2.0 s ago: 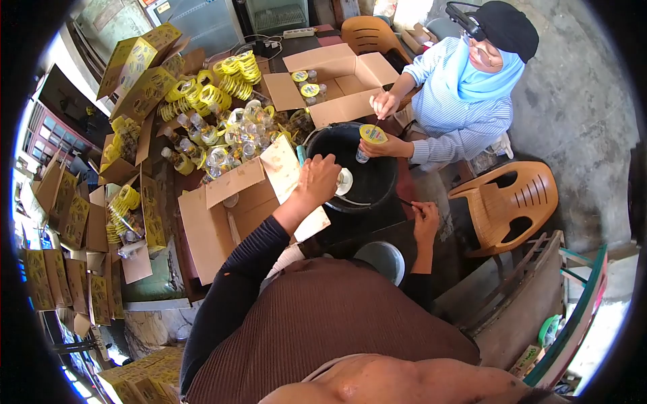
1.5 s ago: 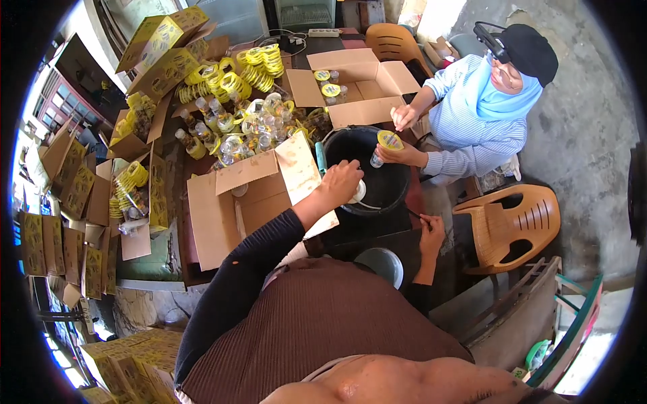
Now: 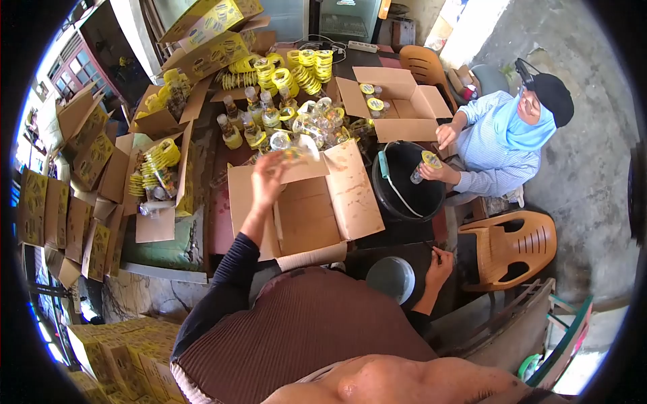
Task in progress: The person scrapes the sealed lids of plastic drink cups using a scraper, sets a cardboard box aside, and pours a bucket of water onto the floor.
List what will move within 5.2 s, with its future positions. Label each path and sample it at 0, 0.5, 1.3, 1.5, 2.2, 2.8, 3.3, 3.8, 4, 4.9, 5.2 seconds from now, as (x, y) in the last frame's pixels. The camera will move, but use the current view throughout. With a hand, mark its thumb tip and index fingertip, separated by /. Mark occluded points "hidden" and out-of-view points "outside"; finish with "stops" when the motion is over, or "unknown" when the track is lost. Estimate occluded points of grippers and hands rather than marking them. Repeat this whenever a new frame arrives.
plastic drink cup with yellow lid: (298, 154) (260, 152) (260, 152) (260, 152) (260, 152) hidden hidden hidden hidden hidden hidden
plastic drink cup with yellow lid: (278, 187) (278, 187) hidden hidden (301, 212) (327, 197) (408, 173) (422, 190) (421, 192) (419, 187) (419, 187)
thin metal scraper blade: (431, 248) (405, 262) (377, 267) (375, 267) (350, 230) (385, 195) (447, 191) (447, 193) (439, 191) (434, 183) (434, 182)
left hand: (286, 160)/(280, 149) (261, 157)/(252, 149) (281, 180)/(284, 170) (279, 177)/(279, 170) (289, 209)/(291, 210) (339, 220)/(338, 188) (415, 191)/(417, 167) (426, 202)/(427, 180) stops
right hand: (435, 249)/(436, 246) (413, 268)/(414, 265) (384, 271)/(385, 268) (381, 270)/(383, 266) (364, 233)/(364, 229) (403, 200)/(402, 195) (458, 200)/(459, 196) (456, 203)/(459, 196) (450, 200)/(451, 194) (444, 190)/(442, 184) (444, 188)/(442, 181)

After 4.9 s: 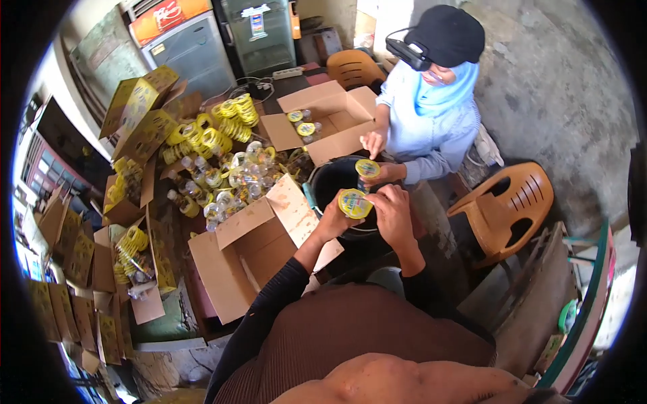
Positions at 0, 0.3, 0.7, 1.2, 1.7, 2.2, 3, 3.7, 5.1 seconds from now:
plastic drink cup with yellow lid: (354, 204) (354, 204) (354, 204) (353, 199) (353, 197) (353, 194) (349, 203) (356, 221) (346, 200)
thin metal scraper blade: (361, 198) (361, 196) (370, 199) (366, 193) (360, 195) (362, 196) (408, 199) (408, 211) (402, 213)
left hand: (365, 218)/(356, 194) (363, 216)/(356, 192) (364, 214)/(355, 194) (361, 206)/(348, 185) (358, 205)/(345, 182) (359, 202)/(342, 180) (360, 189)/(356, 186) (355, 228)/(351, 208) (343, 204)/(339, 190)
right hand: (375, 201)/(370, 196) (375, 198)/(369, 192) (386, 197)/(380, 193) (379, 199)/(377, 191) (371, 198)/(368, 193) (375, 198)/(370, 195) (423, 202)/(421, 196) (420, 211)/(418, 206) (412, 214)/(411, 209)

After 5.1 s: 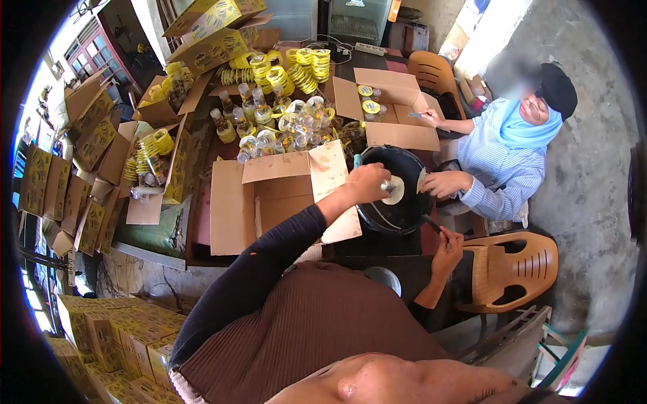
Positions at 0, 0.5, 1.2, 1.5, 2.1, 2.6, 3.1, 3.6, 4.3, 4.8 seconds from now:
plastic drink cup with yellow lid: (389, 189) (291, 119) hidden hidden hidden hidden hidden hidden hidden hidden
plastic drink cup with yellow lid: hidden hidden hidden hidden (283, 195) (389, 169) (394, 178) (390, 177) (388, 176) (389, 181)
thin metal scraper blade: (433, 225) (422, 223) (417, 250) (422, 257) (407, 207) (434, 187) (407, 178) (401, 175) (412, 182) (400, 181)
left hand: (386, 191)/(387, 177) (281, 122)/(280, 121) (301, 186)/(295, 176) (307, 170)/(299, 162) (295, 203)/(289, 191) (394, 183)/(389, 156) (398, 190)/(391, 165) (394, 188)/(389, 164) (390, 189)/(387, 166) (387, 193)/(387, 169)
right hand: (442, 230)/(443, 225) (433, 231)/(434, 225) (421, 252)/(422, 248) (427, 262)/(429, 257) (420, 214)/(419, 209) (446, 200)/(447, 193) (417, 186)/(418, 177) (412, 182)/(412, 173) (427, 189)/(426, 182) (413, 186)/(409, 179)

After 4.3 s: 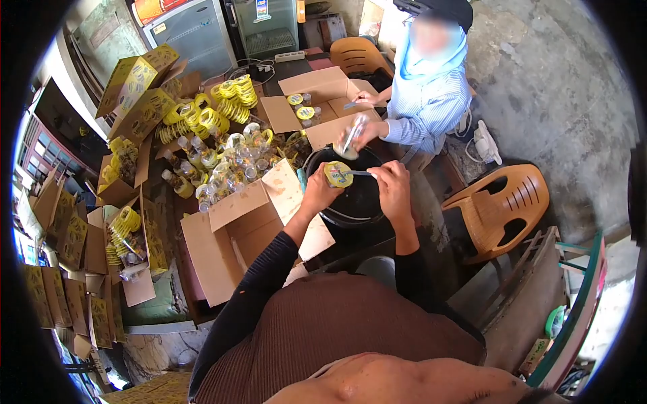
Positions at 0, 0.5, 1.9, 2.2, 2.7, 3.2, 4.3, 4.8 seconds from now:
plastic drink cup with yellow lid: (338, 175) (340, 179) (341, 181) (342, 182) (348, 186) (352, 192) (341, 199) (342, 205)
thin metal scraper blade: (359, 173) (346, 176) (381, 204) (382, 202) (384, 203) (397, 205) (407, 215) (397, 225)
left hand: (344, 186)/(333, 166) (343, 191)/(334, 169) (344, 192)/(337, 172) (345, 193)/(338, 173) (351, 195)/(344, 174) (350, 200)/(350, 181) (341, 201)/(343, 187) (340, 198)/(342, 193)
right hand: (376, 173)/(372, 168) (361, 176)/(355, 171) (392, 201)/(389, 199) (396, 204)/(394, 202) (396, 205)/(393, 203) (408, 210)/(407, 206) (418, 218)/(418, 215) (402, 227)/(404, 226)

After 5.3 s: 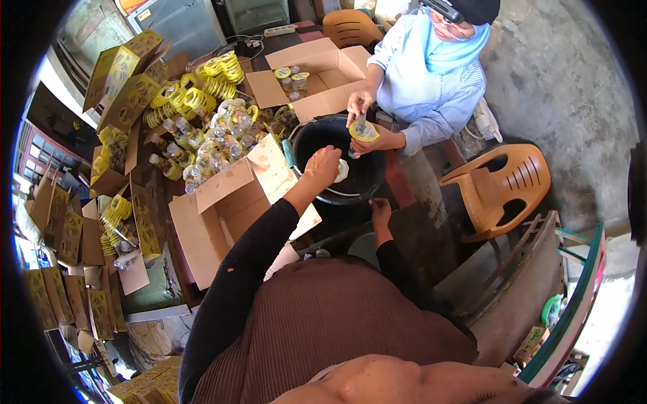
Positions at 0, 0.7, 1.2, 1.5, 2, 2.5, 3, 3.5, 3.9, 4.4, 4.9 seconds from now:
plastic drink cup with yellow lid: (336, 170) (334, 171) (334, 169) (328, 171) (291, 163) (195, 155) hidden hidden hidden hidden hidden
open cardboard box with stained flaps: (242, 210) (242, 210) (242, 210) (242, 210) (242, 210) (242, 210) (242, 210) (240, 225) stops
clear plastic packet of straws: (226, 232) (226, 232) (226, 232) (226, 232) (226, 232) (226, 232) (226, 232) (230, 230) (202, 242) (115, 257) (124, 257)
left hand: (335, 167)/(335, 156) (334, 169)/(331, 155) (331, 168)/(330, 157) (325, 171)/(322, 161) (273, 172)/(273, 163) (179, 152)/(183, 152) (236, 230)/(226, 216) (242, 244)/(242, 241) (204, 248)/(201, 241) (115, 252)/(112, 251) (158, 242)/(150, 236)
right hand: (370, 198)/(375, 197) (374, 207)/(374, 202) (378, 205)/(379, 199) (367, 207)/(367, 202) (349, 210)/(348, 205) (333, 233)/(331, 227) (317, 228)/(319, 228) (288, 235)/(297, 232) (287, 233)/(296, 229) (289, 234)/(297, 237) (294, 245)/(301, 248)

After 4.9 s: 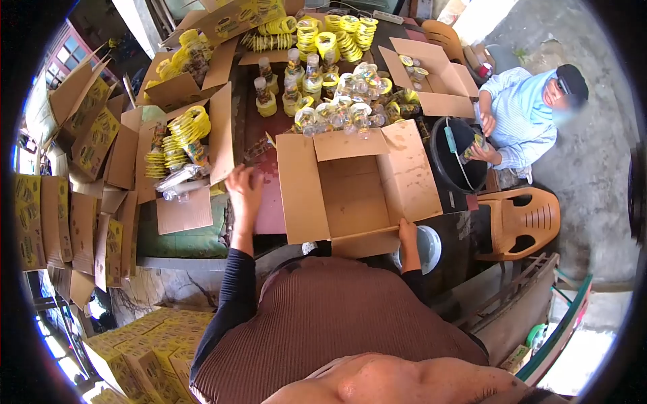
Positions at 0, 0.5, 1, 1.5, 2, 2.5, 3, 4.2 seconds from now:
open cardboard box with stained flaps: (356, 188) (366, 197) (370, 207) (372, 215) (374, 203) (493, 249) (487, 292) (567, 357)
left hand: (259, 176)/(251, 167) (304, 198)/(284, 180) (307, 211)/(286, 191) (307, 224)/(281, 205) (286, 226)/(259, 201) (427, 234)/(429, 184) (461, 247)/(476, 218) (475, 261)/(479, 252)
right hand: (400, 217)/(399, 221) (414, 227)/(413, 233) (414, 236)/(413, 240) (416, 244)/(414, 247) (419, 243)/(417, 239) (482, 296)/(476, 293) (463, 342)/(451, 340) (556, 365)/(556, 369)

